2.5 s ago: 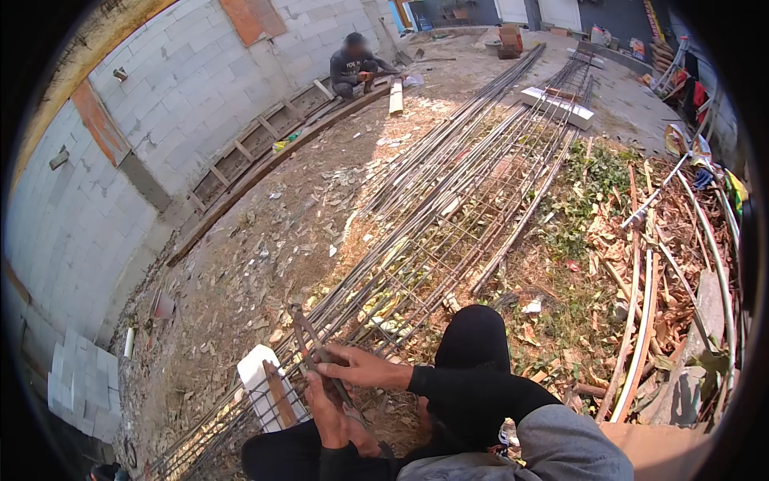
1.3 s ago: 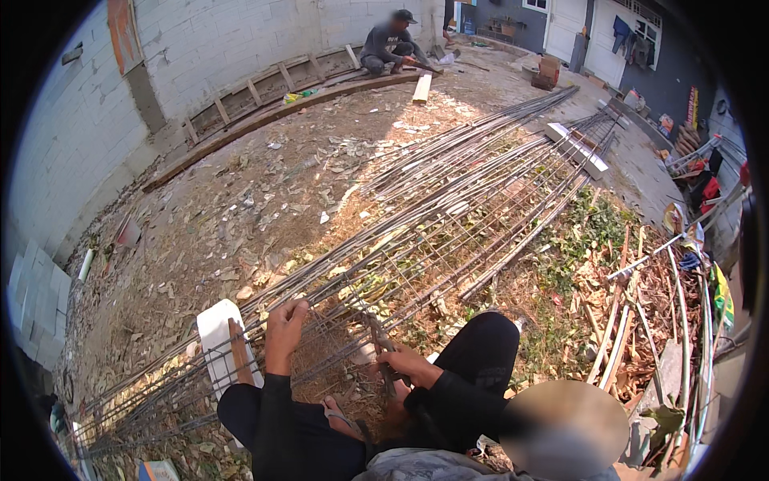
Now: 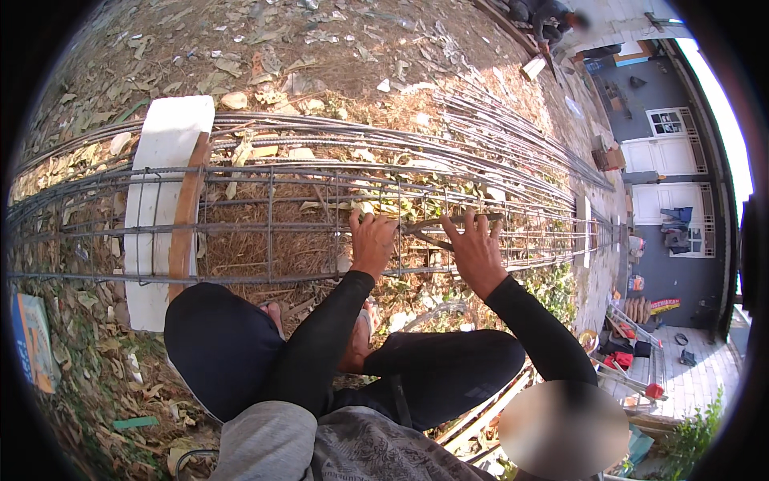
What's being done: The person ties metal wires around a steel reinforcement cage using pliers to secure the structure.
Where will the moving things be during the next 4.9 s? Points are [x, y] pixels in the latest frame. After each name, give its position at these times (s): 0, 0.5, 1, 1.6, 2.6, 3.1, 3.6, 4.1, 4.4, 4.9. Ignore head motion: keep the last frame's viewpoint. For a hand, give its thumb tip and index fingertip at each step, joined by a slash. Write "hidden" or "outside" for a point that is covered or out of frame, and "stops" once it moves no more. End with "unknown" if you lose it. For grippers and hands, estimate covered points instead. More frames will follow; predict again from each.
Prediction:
rusty steel pliers: [433, 228] [424, 229] [427, 227] [432, 248] [443, 237] [422, 243] [422, 251] [422, 248] [420, 249] [431, 241]
right hand: [464, 242]/[448, 213] [457, 233]/[443, 216] [448, 233]/[455, 234] [435, 264]/[445, 247] [457, 239]/[464, 255] [443, 251]/[456, 243] [431, 276]/[425, 251] [424, 271]/[421, 244] [423, 266]/[420, 243] [449, 275]/[434, 247]

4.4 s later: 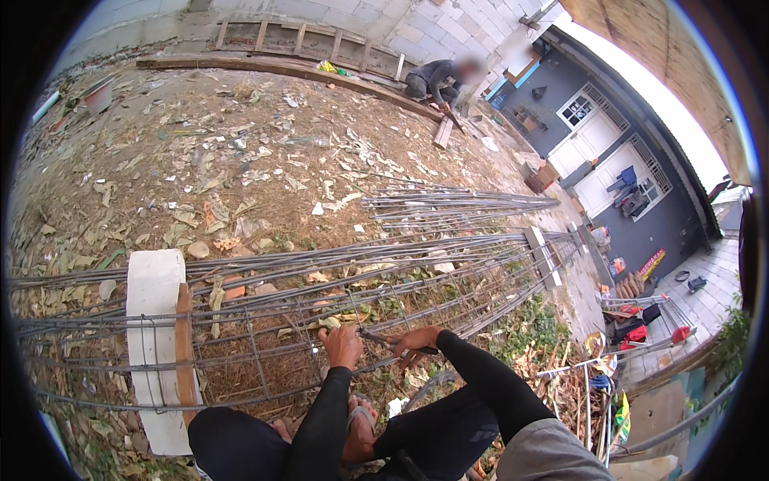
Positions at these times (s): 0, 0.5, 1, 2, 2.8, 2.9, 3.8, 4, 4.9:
rusty steel pliers: [387, 343] [393, 333] [383, 328] [379, 325] [392, 326] [392, 325] [393, 329] [389, 328] [407, 349]
left hand: [353, 335]/[353, 337] [352, 334]/[354, 331] [353, 335]/[357, 331] [355, 336]/[360, 330] [355, 336]/[361, 330] [353, 336]/[359, 330] [356, 336]/[361, 330] [356, 338]/[358, 329] [370, 323]/[370, 320]
right hand: [394, 355]/[386, 338] [419, 354]/[398, 337] [408, 333]/[385, 318] [395, 322]/[382, 307] [399, 331]/[413, 332] [412, 336]/[411, 325] [409, 337]/[422, 339] [420, 330]/[409, 313] [415, 354]/[408, 366]

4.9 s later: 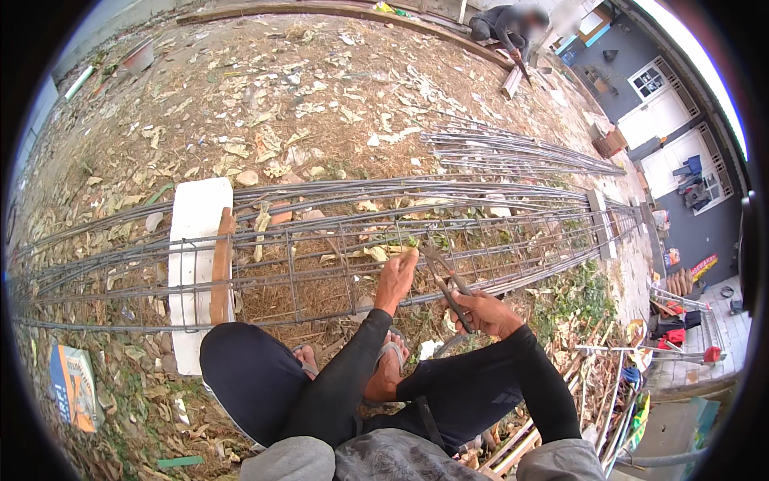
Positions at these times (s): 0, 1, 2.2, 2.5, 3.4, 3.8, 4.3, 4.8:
rusty steel pliers: [448, 286] [379, 295] hidden hidden hidden hidden [346, 325] [346, 325]
thin piece of tie wire: [415, 247] [292, 275] [393, 316] [415, 322] [409, 342] [453, 365] [520, 390] [490, 377]
left hand: [413, 253]/[416, 252] [271, 265]/[282, 250] [403, 326]/[401, 327] [407, 332]/[415, 327] [402, 356]/[407, 347] [432, 374]/[442, 370] [480, 408]/[485, 407] [432, 419]/[448, 423]
right hand: [455, 292]/[447, 305] [363, 298]/[361, 281] [406, 312]/[395, 297] [426, 323]/[412, 315] [424, 305]/[411, 296] [499, 297]/[489, 282] [605, 340]/[601, 319] [558, 306]/[556, 291]

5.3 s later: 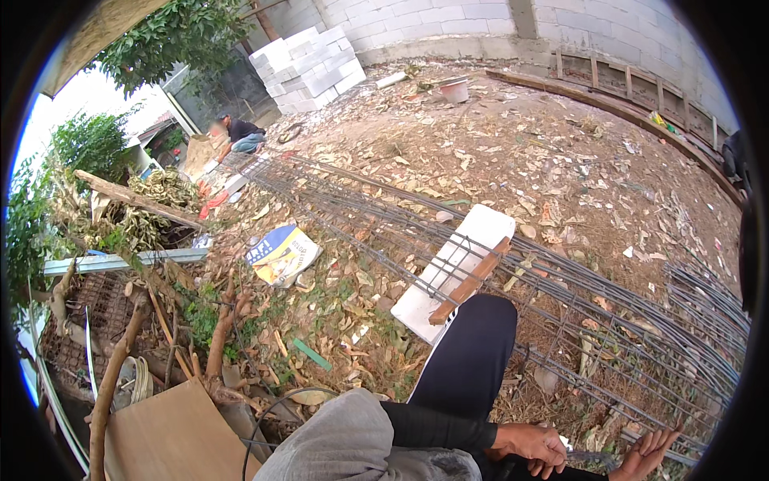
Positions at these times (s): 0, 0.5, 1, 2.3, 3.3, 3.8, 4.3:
thin piece of tie wire: [607, 447] [608, 445] [634, 383] [577, 371] [579, 381] [579, 386] [590, 391]
left hand: [561, 464]/[556, 475] [564, 442]/[560, 456] [584, 382]/[584, 371] [573, 382]/[572, 377] [576, 383]/[572, 382] [578, 387]/[574, 385] [584, 393]/[581, 388]
right hand: [672, 441]/[677, 422] [670, 436]/[675, 410] [682, 400]/[679, 389] [584, 368]/[590, 369] [584, 382]/[582, 388] [580, 389]/[574, 391] [591, 393]/[586, 396]

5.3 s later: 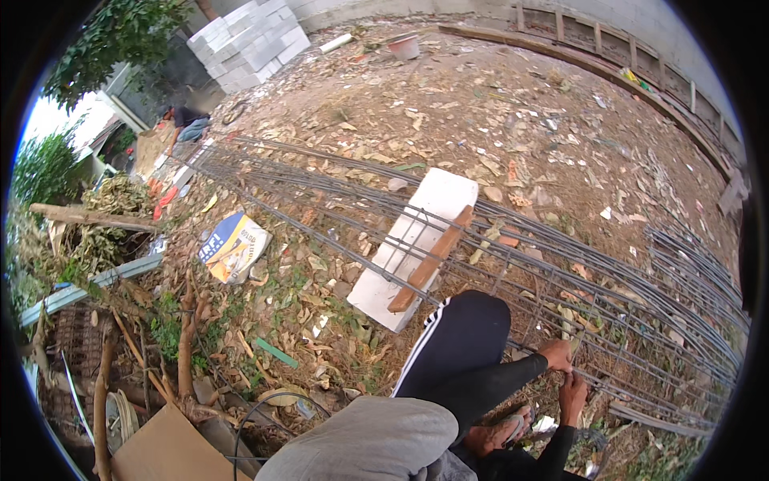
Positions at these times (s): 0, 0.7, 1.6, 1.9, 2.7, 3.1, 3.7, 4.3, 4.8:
thin piece of tie wire: [572, 370] [558, 378] [548, 363] [548, 362] [566, 340] [570, 352] [559, 367] [564, 373] [572, 369]
left hand: [571, 374]/[560, 366] [561, 366]/[548, 365] [561, 363]/[548, 358] [554, 362]/[542, 355] [562, 361]/[559, 358] [563, 368]/[563, 367] [559, 364]/[559, 359] [563, 370]/[560, 364] [567, 370]/[560, 366]
right hand: [571, 375]/[571, 376] [550, 400]/[556, 393] [523, 361]/[533, 355] [526, 358]/[534, 352] [573, 345]/[574, 345] [573, 345]/[573, 356] [557, 382]/[559, 376] [564, 373]/[556, 376] [570, 375]/[566, 378]

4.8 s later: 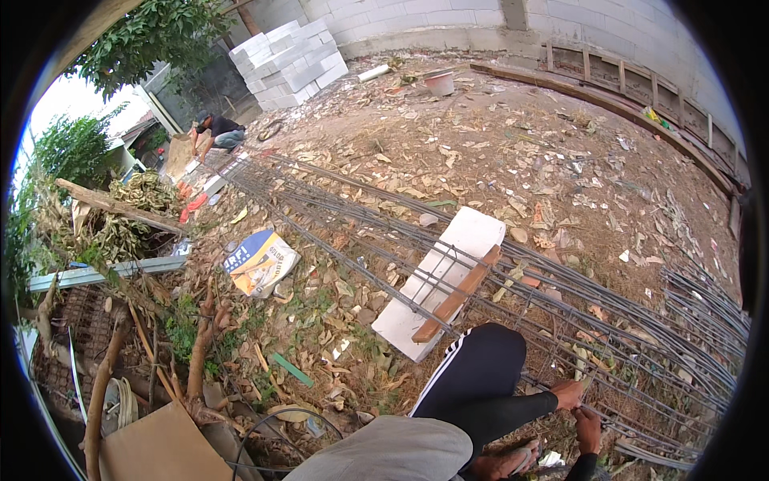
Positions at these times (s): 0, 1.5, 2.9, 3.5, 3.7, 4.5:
rusty steel pliers: hidden [529, 375] [545, 432] [562, 428] stops
thin piece of tie wire: [582, 406] hidden [561, 397] stops
right hand: [579, 412]/[575, 415] [534, 372]/[547, 360] [522, 450]/[544, 435] [544, 444]/[565, 425] [552, 443]/[570, 425] [543, 450]/[569, 441]

